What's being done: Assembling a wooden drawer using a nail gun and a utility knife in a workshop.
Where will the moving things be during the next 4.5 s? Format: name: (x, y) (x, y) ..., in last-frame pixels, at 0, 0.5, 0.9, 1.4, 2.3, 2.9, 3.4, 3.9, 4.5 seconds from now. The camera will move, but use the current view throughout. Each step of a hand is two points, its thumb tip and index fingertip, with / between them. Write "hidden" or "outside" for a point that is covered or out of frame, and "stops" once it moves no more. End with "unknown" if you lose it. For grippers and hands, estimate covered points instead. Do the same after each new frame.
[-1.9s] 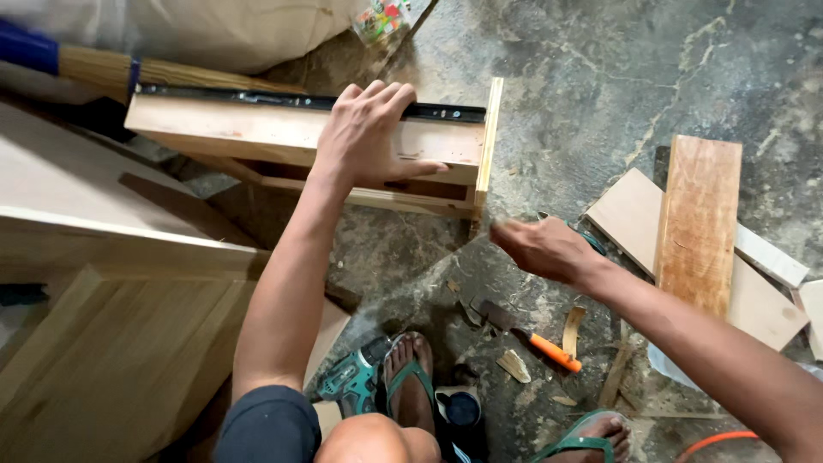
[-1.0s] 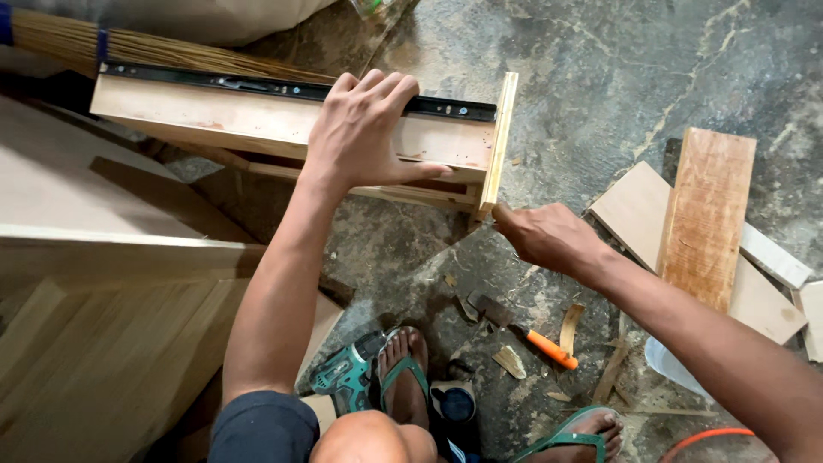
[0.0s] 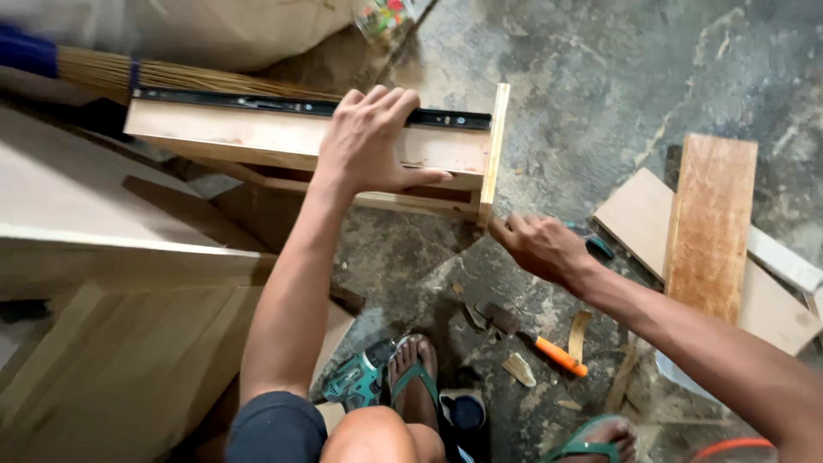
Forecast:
left hand: (448, 179)/(414, 110) (451, 179)/(412, 111) (451, 178)/(412, 111) (453, 175)/(415, 106) (443, 181)/(416, 114) (441, 180)/(415, 112) (412, 177)/(416, 88) (449, 163)/(412, 100) (458, 245)/(440, 234)
right hand: (514, 228)/(494, 219) (509, 237)/(523, 242) (511, 233)/(519, 239) (502, 220)/(525, 247) (514, 234)/(504, 229) (515, 235)/(511, 238) (508, 268)/(501, 265) (505, 234)/(510, 236) (583, 327)/(581, 313)

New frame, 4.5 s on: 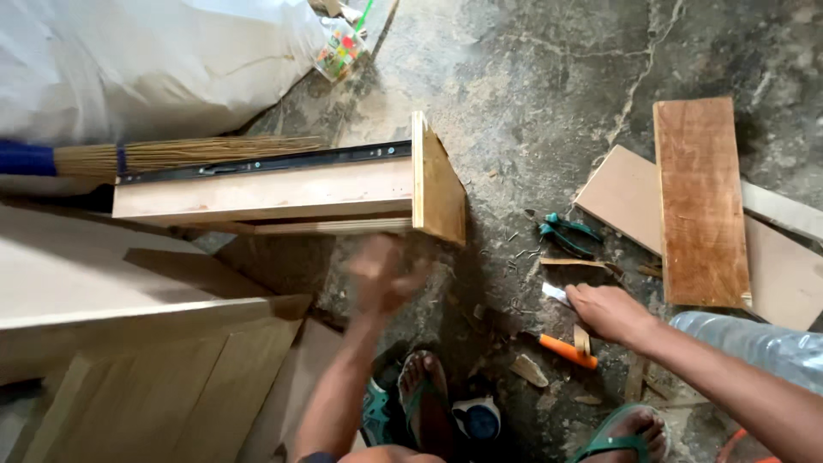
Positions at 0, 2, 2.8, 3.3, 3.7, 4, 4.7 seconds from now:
wooden drawer with black slide rail: (289, 193) (289, 193) (289, 193) (272, 197) stops
utility knife: (563, 297) (559, 323) stops
clear plastic water bottle with blue cap: (752, 350) (760, 333) (513, 340) (474, 352) stops
left hand: (423, 259)/(403, 252) (449, 253)/(456, 246) (321, 221)/(308, 222) (306, 162)/(296, 153) stops
right hand: (583, 315)/(578, 302) (714, 356)/(751, 326) (494, 353)/(505, 294) (454, 351)/(462, 319) (456, 338)/(460, 318) (451, 335)/(458, 311) (456, 345)/(461, 313)

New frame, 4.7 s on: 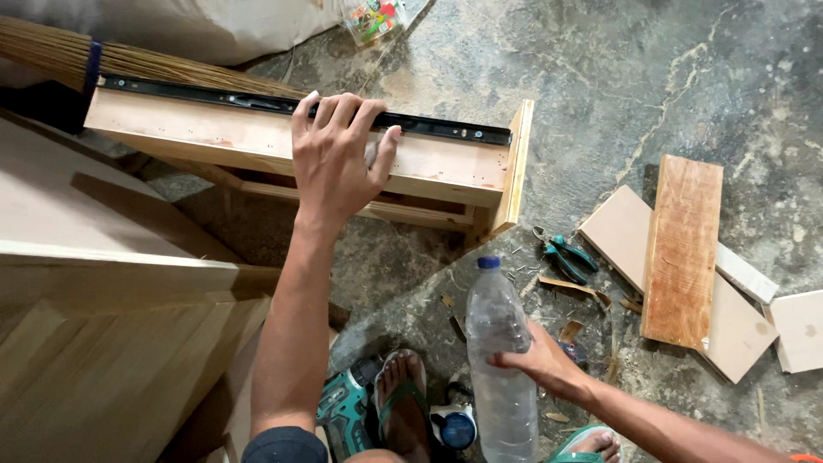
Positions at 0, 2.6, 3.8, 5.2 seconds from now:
wooden drawer with black slide rail: (309, 154) (337, 160) (335, 150) (344, 144)
utility knife: (563, 347) (563, 347) (538, 336) (540, 284)
clear plastic water bottle with blue cap: (500, 363) (773, 408) (740, 385) (740, 385)
short curved wood strip: (570, 334) (570, 334) hidden (539, 266)
left hand: (395, 128)/(383, 115) (445, 203)/(425, 127) (458, 201)/(437, 125) (446, 178)/(438, 102)
right hand: (492, 358)/(486, 324) (712, 418)/(737, 389) (547, 351)/(555, 343) (543, 302)/(536, 270)

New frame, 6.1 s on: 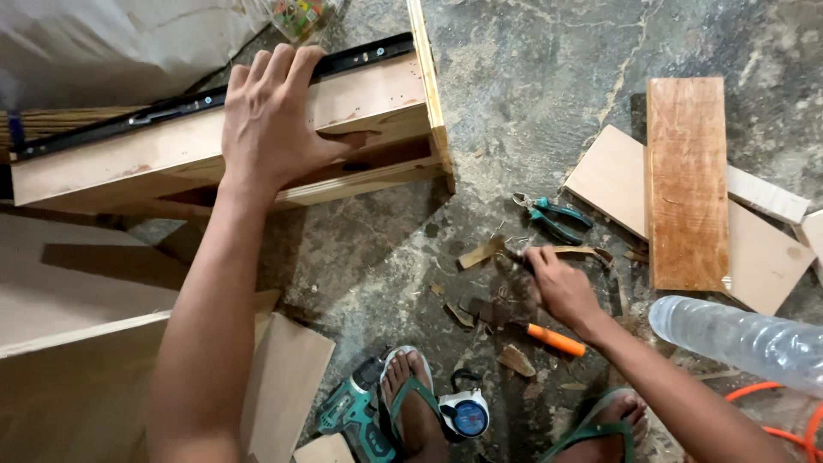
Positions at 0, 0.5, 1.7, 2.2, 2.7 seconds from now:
utility knife: (521, 261) (579, 191) (549, 226) (474, 204) hidden
left hand: (369, 141)/(319, 58) (372, 140)/(316, 56) (365, 158)/(315, 70) (365, 153)/(316, 74) (368, 140)/(315, 55)
right hand: (525, 274)/(527, 258) (578, 204)/(582, 187) (560, 225)/(543, 218) (474, 207)/(473, 204) (466, 186)/(465, 190)

